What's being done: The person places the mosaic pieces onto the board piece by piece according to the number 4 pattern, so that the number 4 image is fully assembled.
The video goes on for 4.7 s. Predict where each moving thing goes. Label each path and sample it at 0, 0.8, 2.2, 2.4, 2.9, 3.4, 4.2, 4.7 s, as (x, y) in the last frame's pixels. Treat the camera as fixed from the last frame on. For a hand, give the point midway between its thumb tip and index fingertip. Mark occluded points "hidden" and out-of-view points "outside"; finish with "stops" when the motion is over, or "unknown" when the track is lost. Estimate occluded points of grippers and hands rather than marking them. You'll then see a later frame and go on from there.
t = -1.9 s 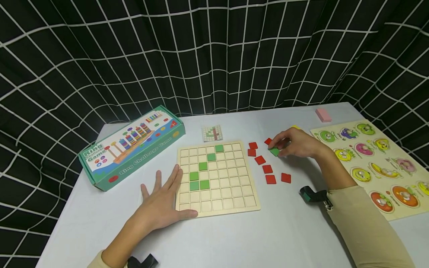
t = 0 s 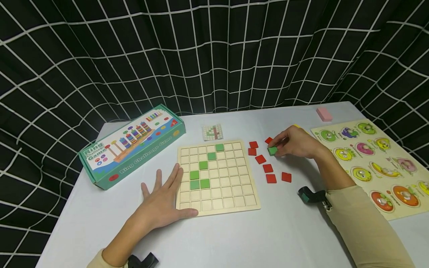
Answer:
green square mosaic tile: (273, 150) (258, 152) (227, 171) (224, 174) (218, 180) (216, 181) stops
right hand: (277, 151) (262, 153) (233, 173) (230, 176) (224, 182) (222, 184) stops

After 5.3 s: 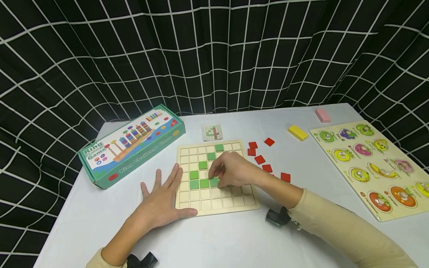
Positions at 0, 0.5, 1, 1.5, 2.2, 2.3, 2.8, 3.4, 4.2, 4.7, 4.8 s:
right hand: (220, 182) (226, 164) (242, 148) (254, 142) (258, 144) (258, 144) (257, 145) (257, 144) (257, 143) (250, 144) (249, 145)

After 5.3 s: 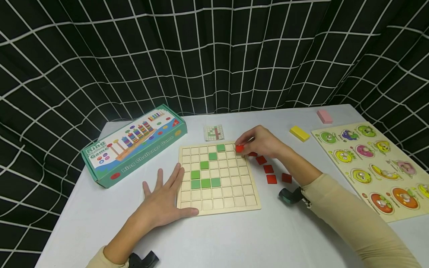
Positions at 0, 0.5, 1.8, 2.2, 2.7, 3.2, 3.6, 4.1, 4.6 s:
red square mosaic tile: (239, 148) (233, 151) (221, 154) stops
right hand: (243, 149) (238, 152) (226, 156) (225, 156) (225, 157) (227, 154) (231, 149) (245, 143) (260, 139)

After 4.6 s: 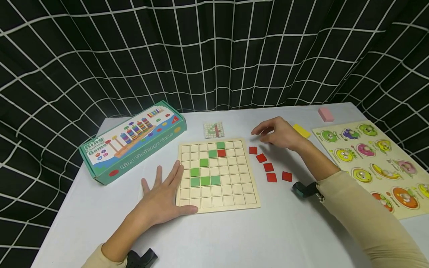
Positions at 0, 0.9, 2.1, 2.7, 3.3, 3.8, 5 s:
red square mosaic tile: hidden (271, 140) (272, 141) (267, 142) (254, 145) (242, 150) (224, 160)
right hand: (261, 137) (274, 141) (275, 142) (270, 143) (257, 145) (246, 151) (229, 162)

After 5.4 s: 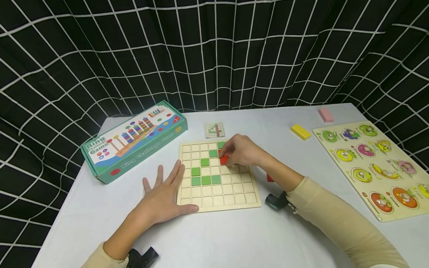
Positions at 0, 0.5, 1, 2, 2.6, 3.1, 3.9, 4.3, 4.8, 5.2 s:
right hand: (229, 163) (228, 162) (228, 162) (245, 150) (257, 147) stops

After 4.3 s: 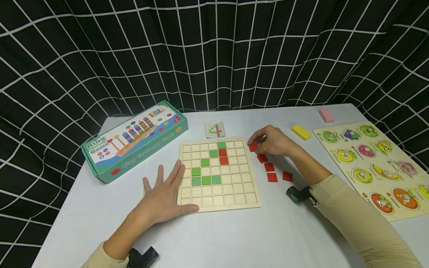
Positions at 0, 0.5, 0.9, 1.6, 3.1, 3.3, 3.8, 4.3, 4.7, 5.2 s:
red square mosaic tile: (253, 147) (253, 147) (249, 149) (240, 155) (226, 168) stops
right hand: (257, 148) (258, 147) (255, 149) (243, 156) (230, 171) (230, 171) (230, 171) (231, 170) (235, 166) (246, 158)

